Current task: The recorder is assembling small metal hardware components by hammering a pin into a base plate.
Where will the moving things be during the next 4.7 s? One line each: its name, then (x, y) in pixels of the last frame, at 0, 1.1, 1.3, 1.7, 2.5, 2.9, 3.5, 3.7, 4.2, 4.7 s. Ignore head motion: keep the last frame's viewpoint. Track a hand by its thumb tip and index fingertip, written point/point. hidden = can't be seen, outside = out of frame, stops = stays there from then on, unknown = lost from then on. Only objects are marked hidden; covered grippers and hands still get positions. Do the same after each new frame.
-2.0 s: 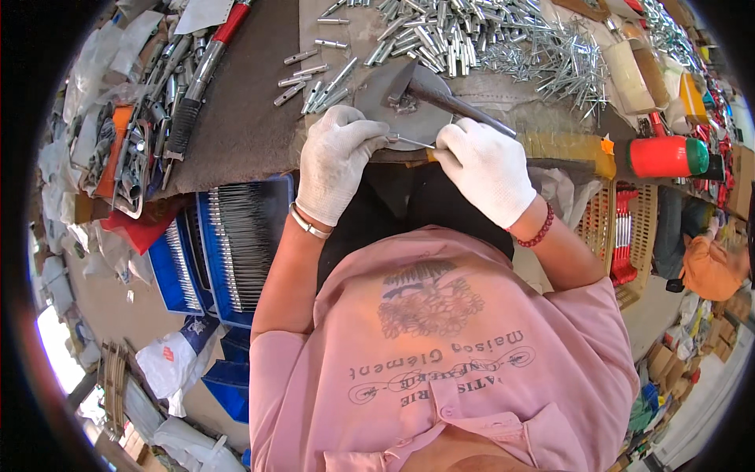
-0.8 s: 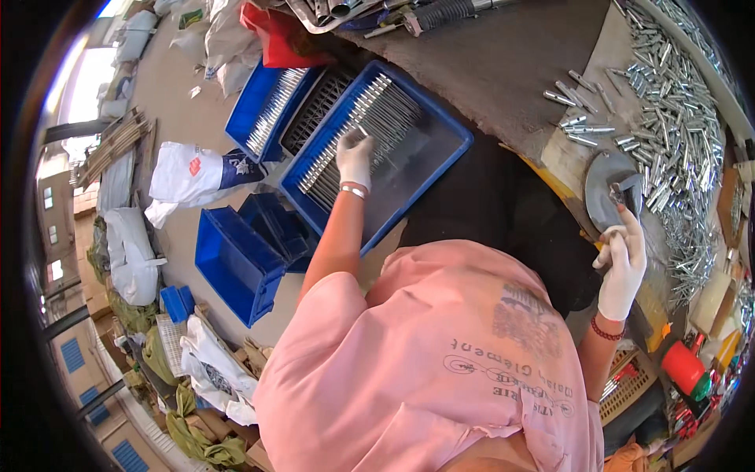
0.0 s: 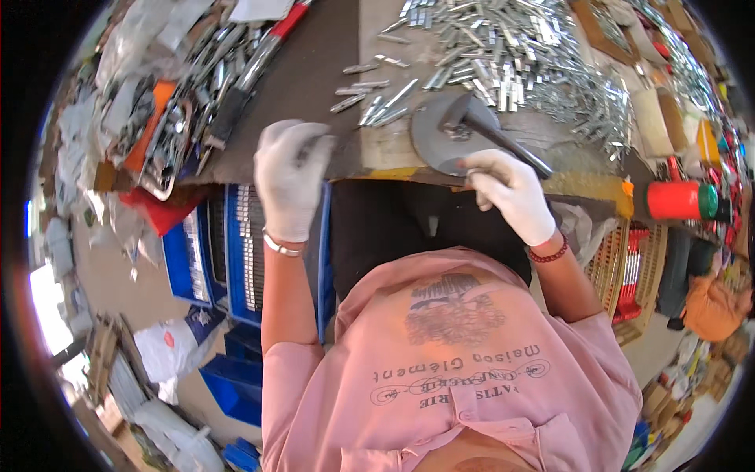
thin metal rod: hidden (463, 155) (445, 156) (440, 155) (463, 159) stops
left hand: (325, 142)/(320, 132) (428, 161)/(427, 156) (420, 159)/(422, 150) (422, 159)/(423, 149) (422, 168)/(421, 160) (422, 164)/(424, 155) (426, 165)/(427, 157) stops
right hand: (474, 178)/(461, 166) (484, 160)/(483, 157) (471, 160)/(470, 159) (465, 161)/(462, 158) (533, 404)/(471, 371) (518, 347)/(522, 326) (548, 119)/(550, 120) (542, 113)/(542, 113) (455, 155)/(454, 154) (498, 146)/(490, 124)

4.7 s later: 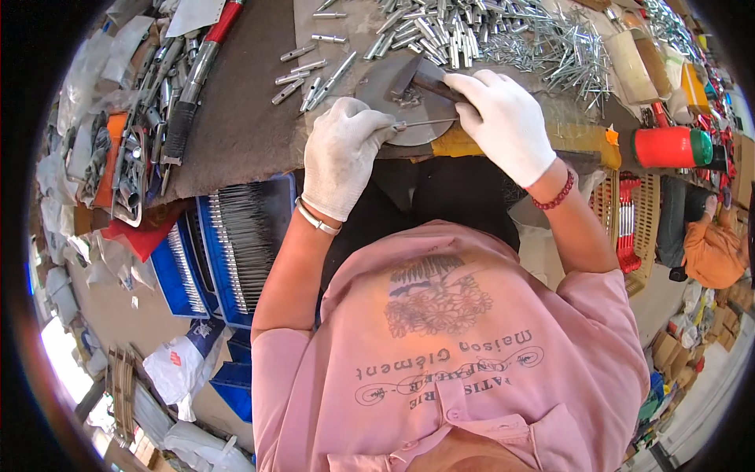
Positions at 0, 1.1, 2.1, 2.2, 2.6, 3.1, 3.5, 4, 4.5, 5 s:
silver cylindrical socket: (396, 126) (392, 130) (307, 154) (269, 182) (236, 245) hidden hidden hidden hidden hidden
thin metal rod: (431, 122) (426, 124) (340, 196) (305, 210) hidden hidden hidden hidden hidden hidden
silver cylindrical socket: (319, 99) (319, 99) hidden hidden hidden hidden hidden (392, 124) (399, 128) (393, 124)
thin metal rod: hidden hidden hidden hidden hidden hidden hidden hidden (530, 71) (412, 121)
left hand: (389, 131)/(387, 124) (385, 138)/(383, 127) (322, 171)/(293, 148) (283, 194)/(261, 183) (246, 242)/(235, 245) (196, 210)/(187, 213) (320, 95)/(318, 87) (385, 132)/(382, 123) (392, 133)/(389, 128) (384, 132)/(384, 125)
right hand: (465, 106)/(453, 84) (457, 123)/(446, 95) (436, 158)/(420, 126) (448, 142)/(429, 118) (450, 134)/(430, 118) (438, 146)/(421, 134) (455, 167)/(446, 154) (552, 85)/(552, 89) (527, 70)/(524, 69) (452, 126)/(445, 122)

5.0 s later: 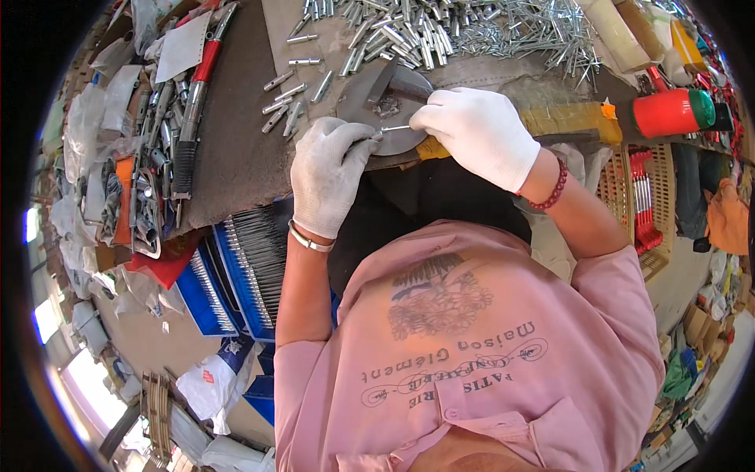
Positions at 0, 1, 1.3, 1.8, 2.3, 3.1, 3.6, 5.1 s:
hammer with dark handle: (405, 88) (405, 88) (405, 88) (405, 88) (405, 88) (420, 91) (417, 108) (412, 81)
silver cylindrical socket: (376, 135) (380, 142) (378, 142) (381, 140) (384, 138) (382, 139) (382, 139) (371, 149)
thin metal rod: (398, 127) (396, 136) (411, 132) (412, 130) (413, 130) (415, 129) (411, 130) (396, 183)
left hand: (371, 144)/(369, 136) (371, 147)/(368, 139) (372, 152)/(369, 142) (375, 146)/(373, 140) (377, 147)/(373, 142) (380, 145)/(375, 139) (376, 146)/(372, 138) (375, 172)/(348, 144)
right hand: (438, 127)/(431, 123) (413, 133)/(413, 128) (521, 60)/(520, 58) (479, 64)/(477, 59) (395, 119)/(362, 96) (455, 107)/(437, 79) (458, 131)/(430, 106) (410, 209)/(405, 201)

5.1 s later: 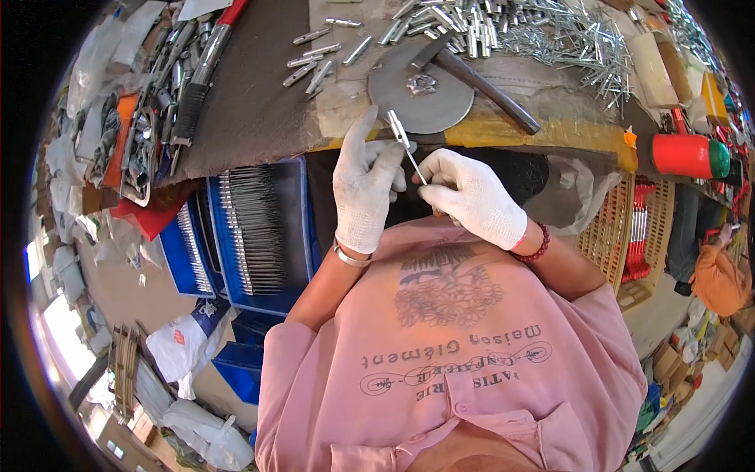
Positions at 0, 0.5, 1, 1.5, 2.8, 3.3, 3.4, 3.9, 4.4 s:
silver cylindrical socket: (398, 127) (261, 184) (236, 211) hidden hidden hidden hidden hidden hidden
thin metal rod: (416, 166) (300, 201) hidden hidden hidden hidden hidden hidden hidden
silver cylindrical socket: (319, 77) (319, 77) (319, 77) (319, 77) (408, 116) (408, 109) (409, 113) (408, 119) (409, 119)
left hand: (397, 152)/(372, 118) (274, 190)/(259, 184) (246, 207)/(233, 211) (295, 93)/(286, 80) (405, 122)/(401, 113) (397, 116)/(397, 105) (397, 118)/(396, 108) (396, 125)/(394, 115) (399, 126)/(397, 117)
right hand: (426, 196)/(422, 186) (474, 119)/(456, 91) (475, 117)/(461, 92) (462, 136)/(446, 121) (455, 117)/(453, 115) (448, 113)/(448, 110) (445, 110)/(446, 109) (431, 114)/(433, 112) (539, 64)/(538, 64)

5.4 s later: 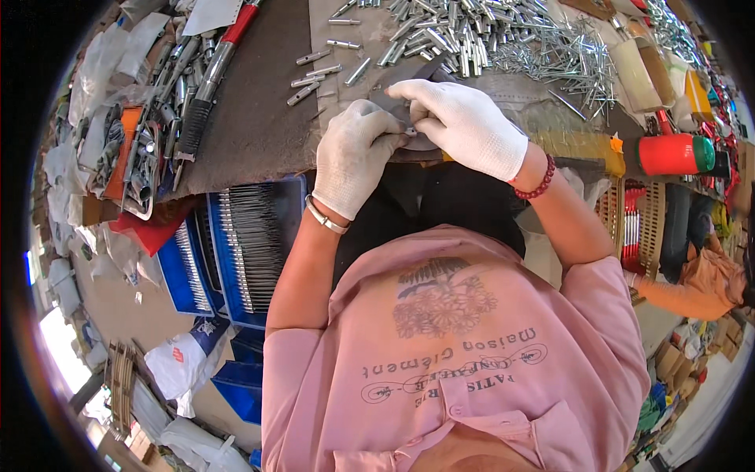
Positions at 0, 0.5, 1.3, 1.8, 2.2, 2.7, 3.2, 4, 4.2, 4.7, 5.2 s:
hammer with dark handle: (442, 77) (442, 77) (445, 124) (445, 97) stops
silver cylindrical socket: (408, 132) (407, 133) (406, 133) (405, 141) (402, 142) (281, 177) (232, 241) hidden hidden hidden hidden
thin metal rod: hidden hidden (428, 133) (429, 149) (418, 178) (324, 205) hidden hidden hidden hidden hidden
silver cylindrical socket: (303, 92) (303, 92) (303, 92) (303, 92) (303, 92) (303, 92) (303, 92) (298, 96) (304, 83) (395, 127) (398, 130)
thin metal rod: (567, 104) (567, 104) (567, 104) (567, 104) (567, 104) (567, 104) (567, 104) (567, 104) (567, 104) (540, 82) (428, 126)
left hand: (399, 138)/(396, 134) (401, 136)/(398, 131) (395, 144)/(392, 132) (393, 145)/(392, 132) (389, 164)/(369, 130) (299, 191)/(278, 175) (246, 232)/(231, 236) (299, 105)/(294, 86) (304, 100)/(299, 77) (386, 131)/(394, 110) (392, 135)/(393, 124)
right hand: (423, 116)/(396, 91) (409, 132)/(380, 104) (486, 155)/(456, 128) (450, 161)/(454, 151) (428, 203)/(421, 196) (455, 149)/(436, 118) (457, 145)/(437, 118) (463, 170)/(460, 164) (548, 123)/(550, 118) (535, 98)/(530, 77) (457, 127)/(458, 127)

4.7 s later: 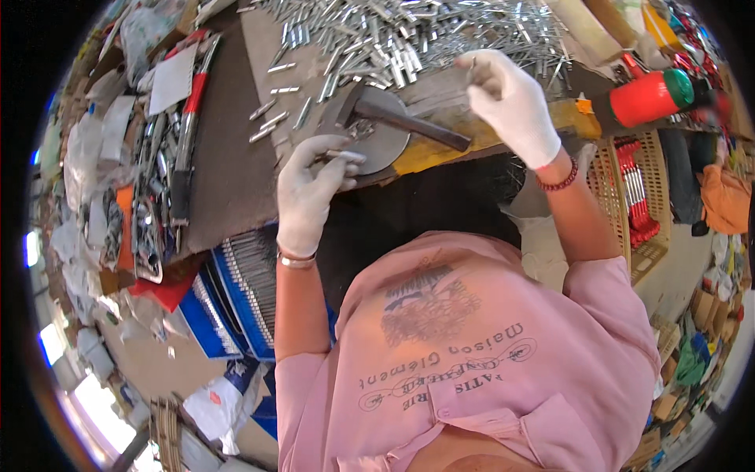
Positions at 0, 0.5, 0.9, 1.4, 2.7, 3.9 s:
thin metal rod: (473, 68) (377, 145) (375, 150) (385, 148) (385, 147) hidden
left hand: (340, 161)/(343, 139) (346, 163)/(344, 153) (347, 163)/(345, 155) (348, 171)/(344, 162) (349, 171)/(345, 161) (355, 164)/(351, 159)
right hand: (477, 85)/(465, 66) (409, 137)/(410, 137) (409, 140)/(409, 140) (460, 86)/(460, 83) (469, 71)/(464, 65) (366, 144)/(328, 128)

